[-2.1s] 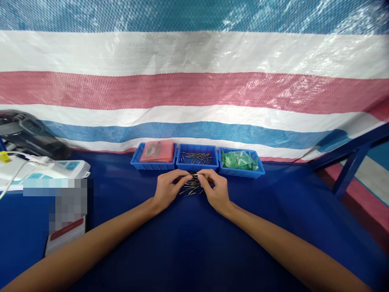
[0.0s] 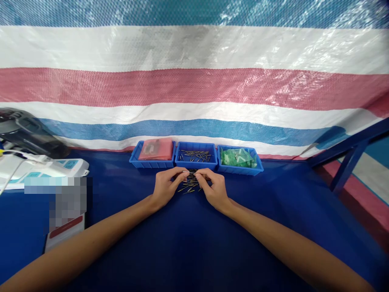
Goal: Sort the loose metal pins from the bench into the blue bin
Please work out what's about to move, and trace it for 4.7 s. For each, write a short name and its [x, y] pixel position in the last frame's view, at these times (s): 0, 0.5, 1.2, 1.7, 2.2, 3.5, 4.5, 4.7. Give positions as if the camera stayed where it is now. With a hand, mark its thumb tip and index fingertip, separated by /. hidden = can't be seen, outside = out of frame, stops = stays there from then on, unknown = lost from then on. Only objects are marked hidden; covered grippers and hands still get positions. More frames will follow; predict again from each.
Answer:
right hand: [198, 175]/[195, 178] [194, 176]/[198, 188] [196, 176]/[192, 174] [195, 176]/[192, 176] [197, 175]/[194, 175] [198, 175]/[195, 179] [204, 177]/[215, 194] [202, 177]/[211, 194]

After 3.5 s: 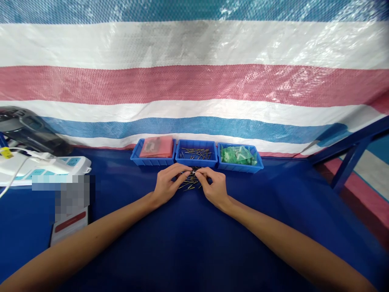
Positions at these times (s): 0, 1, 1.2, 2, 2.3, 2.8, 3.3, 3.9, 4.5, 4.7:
right hand: [198, 173]/[195, 176] [204, 174]/[215, 191] [202, 174]/[211, 191] [194, 175]/[192, 180] [199, 170]/[196, 176] [195, 171]/[193, 177] [197, 172]/[196, 176] [200, 171]/[198, 173] [201, 171]/[199, 172] [201, 171]/[199, 171]

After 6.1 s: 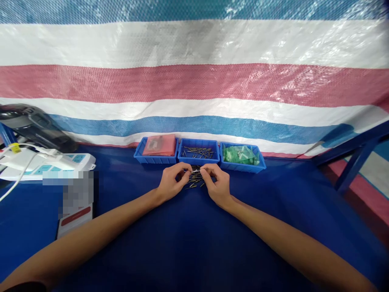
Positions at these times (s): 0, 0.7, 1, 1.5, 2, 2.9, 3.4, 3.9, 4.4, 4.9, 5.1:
right hand: [202, 171]/[200, 171] [201, 171]/[199, 172] [201, 171]/[199, 173] [201, 171]/[199, 176] [202, 172]/[202, 185] [201, 172]/[198, 174] [202, 171]/[200, 179] [196, 172]/[203, 187] [197, 173]/[205, 187] [198, 173]/[205, 187] [198, 172]/[199, 180]

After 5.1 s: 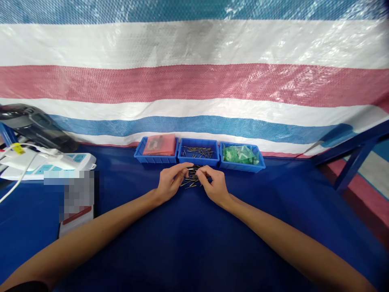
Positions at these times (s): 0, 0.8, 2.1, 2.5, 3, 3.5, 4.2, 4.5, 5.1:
left hand: [184, 170]/[193, 165] [191, 173]/[195, 167] [182, 169]/[187, 164] [184, 170]/[189, 163] [186, 170]/[190, 164] [189, 172]/[191, 168] stops
right hand: [198, 172]/[198, 179] [197, 176]/[193, 178] [196, 174]/[199, 185] [195, 175]/[199, 186] [196, 175]/[199, 185] [198, 175]/[192, 171] [197, 173]/[192, 168] [195, 176]/[191, 174] [200, 173]/[193, 170]

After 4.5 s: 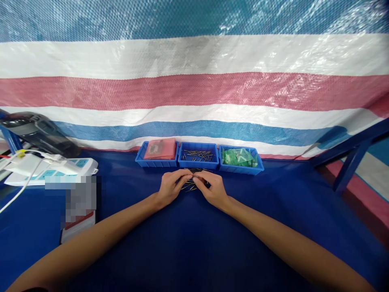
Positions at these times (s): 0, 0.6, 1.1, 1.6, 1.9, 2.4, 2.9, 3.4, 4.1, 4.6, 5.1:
left hand: [191, 176]/[192, 176] [190, 175]/[191, 174] [190, 176]/[190, 175] [190, 175]/[190, 175] [189, 173]/[189, 174] [191, 178]/[191, 178] [187, 170]/[186, 172] [187, 172]/[187, 176] [186, 174]/[192, 171] [183, 173]/[189, 170] [187, 174]/[193, 170]
right hand: [195, 179]/[191, 178] [200, 177]/[193, 174] [201, 174]/[195, 166] [199, 175]/[194, 163] [199, 176]/[194, 162] [198, 177]/[193, 163] [198, 176]/[193, 163] [199, 176]/[194, 171] [195, 177]/[195, 183] stops

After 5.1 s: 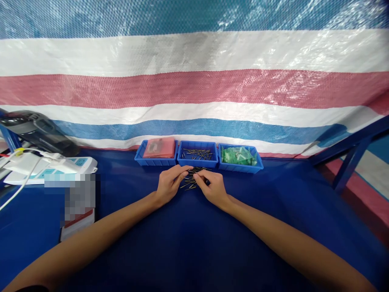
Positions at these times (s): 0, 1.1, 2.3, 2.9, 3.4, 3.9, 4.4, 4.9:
thin metal pin: [190, 170] [195, 171] [185, 150] hidden hidden hidden hidden hidden
thin metal pin: hidden hidden hidden hidden [187, 188] [193, 171] stops
left hand: [186, 172]/[192, 168] [191, 174]/[190, 174] [182, 151]/[188, 145] [185, 165]/[188, 163] [185, 166]/[188, 163] [185, 167]/[188, 165] [191, 173]/[193, 173] [189, 171]/[191, 171]
right hand: [196, 175]/[195, 182] [200, 173]/[196, 172] [195, 175]/[195, 182] [192, 180]/[192, 184] [191, 190]/[189, 190] [195, 174]/[193, 176] [197, 171]/[197, 171] [195, 174]/[193, 173]

